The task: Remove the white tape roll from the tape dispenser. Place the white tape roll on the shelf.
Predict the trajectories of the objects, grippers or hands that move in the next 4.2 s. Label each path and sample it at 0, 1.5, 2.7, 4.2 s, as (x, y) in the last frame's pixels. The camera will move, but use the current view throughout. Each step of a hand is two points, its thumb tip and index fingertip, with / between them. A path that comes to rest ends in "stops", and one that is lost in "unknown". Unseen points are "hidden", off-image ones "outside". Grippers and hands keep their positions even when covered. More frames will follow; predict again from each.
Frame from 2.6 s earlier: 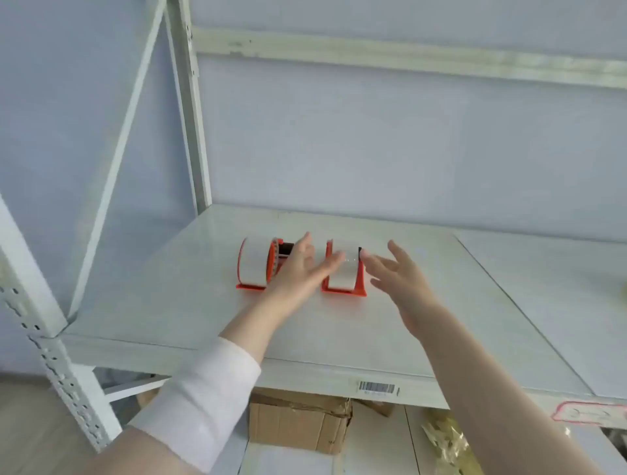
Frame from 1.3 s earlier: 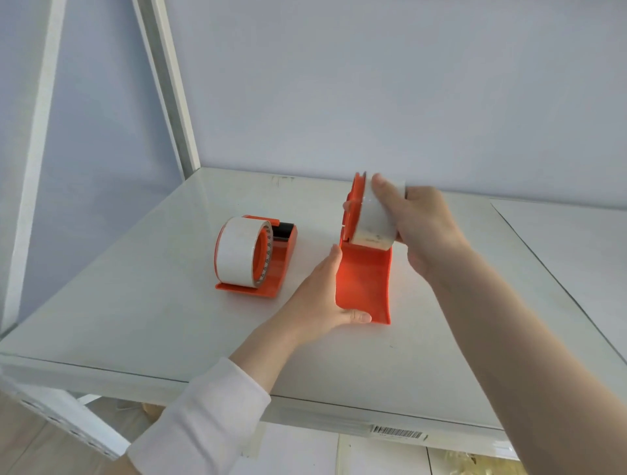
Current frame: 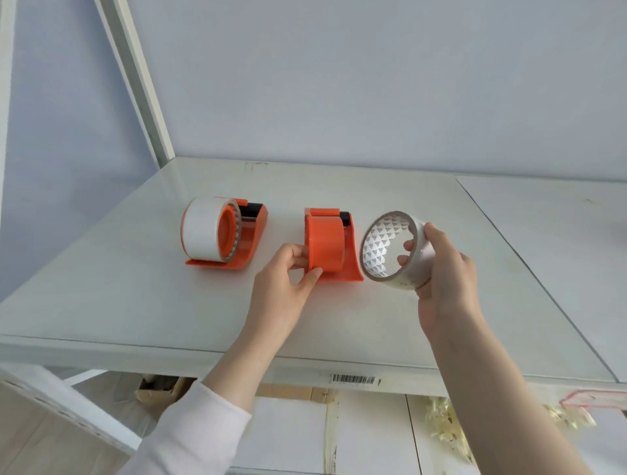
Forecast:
white tape roll: (397, 251) outside hidden outside
left hand: (320, 268)/(315, 253) outside unknown
right hand: (424, 223)/(412, 231) outside unknown

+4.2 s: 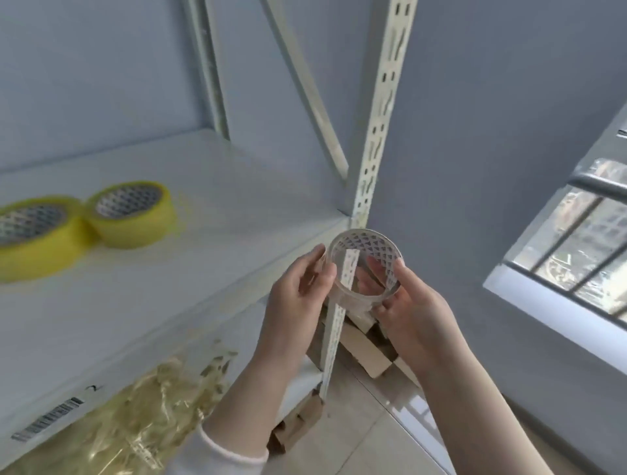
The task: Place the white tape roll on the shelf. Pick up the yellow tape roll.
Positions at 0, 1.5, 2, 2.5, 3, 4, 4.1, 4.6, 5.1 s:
white tape roll: (363, 268) (214, 180) (214, 180) (214, 180) (214, 180) hidden hidden hidden hidden
yellow tape roll: (130, 214) (130, 214) (140, 213) (144, 213) (182, 271) outside outside hidden hidden
left hand: (338, 261)/(330, 239) (102, 182)/(104, 171) (103, 216)/(103, 213) (117, 223)/(96, 224) (169, 297)/(133, 308) outside outside unknown
right hand: (392, 259)/(369, 252) (196, 166)/(195, 156) (154, 199)/(163, 206) (165, 205)/(172, 197) (207, 255)/(199, 238) outside outside unknown

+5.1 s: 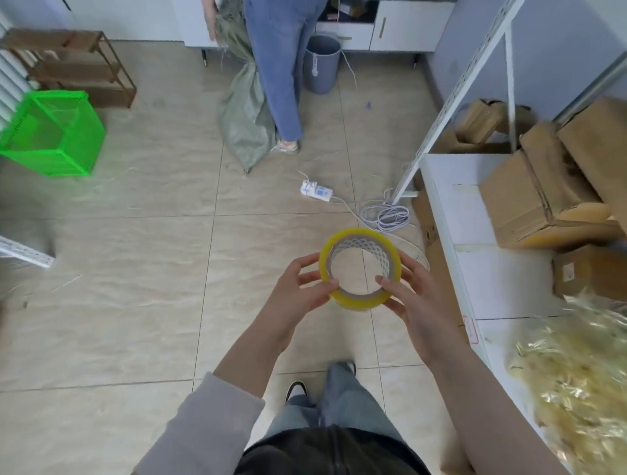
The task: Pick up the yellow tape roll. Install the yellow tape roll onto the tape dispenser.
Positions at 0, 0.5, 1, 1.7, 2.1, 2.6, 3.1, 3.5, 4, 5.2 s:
yellow tape roll: (360, 268) (416, 136) (473, 7) outside outside outside outside outside outside outside
left hand: (340, 281)/(327, 253) (397, 139)/(385, 130) outside outside outside outside outside outside outside outside
right hand: (377, 278)/(387, 246) (429, 144)/(435, 126) (490, 21)/outside outside outside outside outside outside outside outside

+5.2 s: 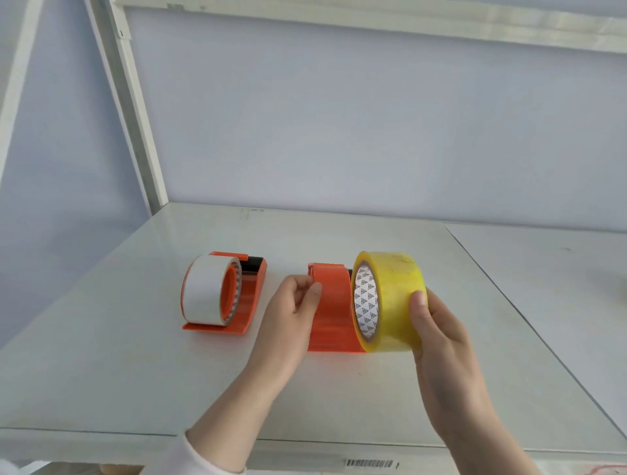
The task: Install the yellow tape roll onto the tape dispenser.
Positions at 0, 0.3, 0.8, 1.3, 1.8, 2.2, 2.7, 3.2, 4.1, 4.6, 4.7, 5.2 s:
orange tape dispenser: (333, 309) (331, 313) (315, 311) (307, 310) (309, 303) (318, 305) (319, 298) (316, 297) stops
yellow tape roll: (388, 301) (368, 300) (334, 312) (332, 313) (337, 320) (343, 328) stops
left hand: (319, 281)/(326, 286) (319, 269)/(332, 286) (327, 295)/(346, 296) (323, 299)/(339, 300) (327, 302)/(337, 287) (348, 299)/(356, 301) (342, 291)/(359, 310) (341, 280)/(361, 302) (342, 284)/(363, 304) (342, 301)/(365, 328) (344, 309)/(365, 329) (347, 293)/(366, 314)
right hand: (412, 291)/(377, 294) (382, 285)/(349, 292) (331, 291)/(356, 253) (333, 273)/(338, 279) (343, 210)/(334, 235) (340, 234)/(351, 225) (362, 213)/(363, 235) (356, 260)/(357, 268) (350, 254)/(351, 288) (325, 250)/(327, 261) (331, 237)/(331, 246) (333, 243)/(332, 245)

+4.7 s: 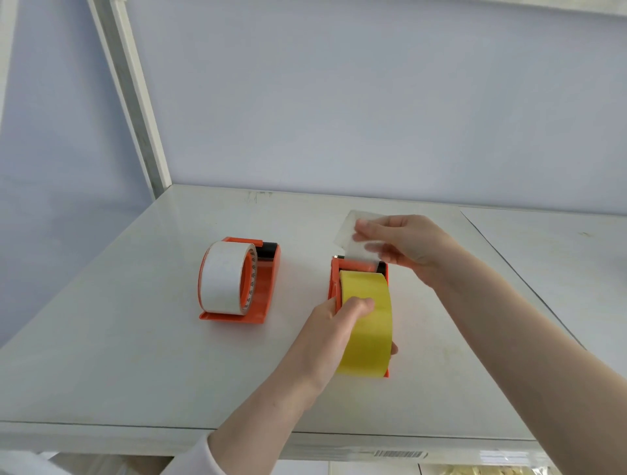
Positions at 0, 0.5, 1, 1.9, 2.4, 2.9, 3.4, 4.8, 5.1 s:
orange tape dispenser: (338, 289) (339, 289) (340, 288) (345, 285) (394, 301) (392, 278) (413, 259) (377, 313) (337, 280)
yellow tape roll: (364, 323) (367, 321) (368, 323) (366, 324) (363, 326) (351, 296) (368, 274) (383, 294) (379, 290)
left hand: (373, 300)/(395, 320) (377, 283)/(394, 304) (376, 289)/(391, 312) (374, 289)/(387, 311) (373, 303)/(386, 319) (361, 270)/(375, 286) (382, 227)/(398, 254) (408, 275)/(391, 280) (196, 222)/(206, 208)
right hand: (355, 223)/(354, 231) (357, 228)/(355, 231) (376, 243)/(372, 246) (394, 267)/(395, 277) (371, 237)/(377, 236) (437, 185)/(438, 187) (420, 191)/(414, 183) (374, 374)/(364, 379) (287, 328)/(305, 355)

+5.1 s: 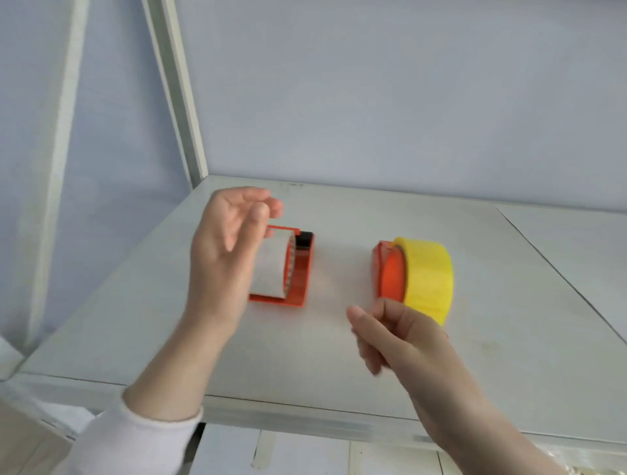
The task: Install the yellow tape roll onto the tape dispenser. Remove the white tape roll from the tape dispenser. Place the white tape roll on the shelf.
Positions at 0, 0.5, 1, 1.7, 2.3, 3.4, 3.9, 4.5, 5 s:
white tape roll: (273, 263) (281, 261) (283, 239) (352, 256) (371, 319) outside hidden hidden hidden
orange tape dispenser: (295, 267) (266, 270) (275, 289) (275, 281) (286, 299) (309, 426) hidden hidden hidden
left hand: (265, 204)/(268, 192) (281, 316)/(258, 216) (289, 334)/(248, 233) (269, 248)/(267, 250) (274, 332)/(274, 307) outside unknown
right hand: (340, 309)/(357, 336) (257, 250)/(268, 233) (275, 201)/(259, 222) (338, 223)/(366, 212) (385, 304)/(378, 279) outside unknown

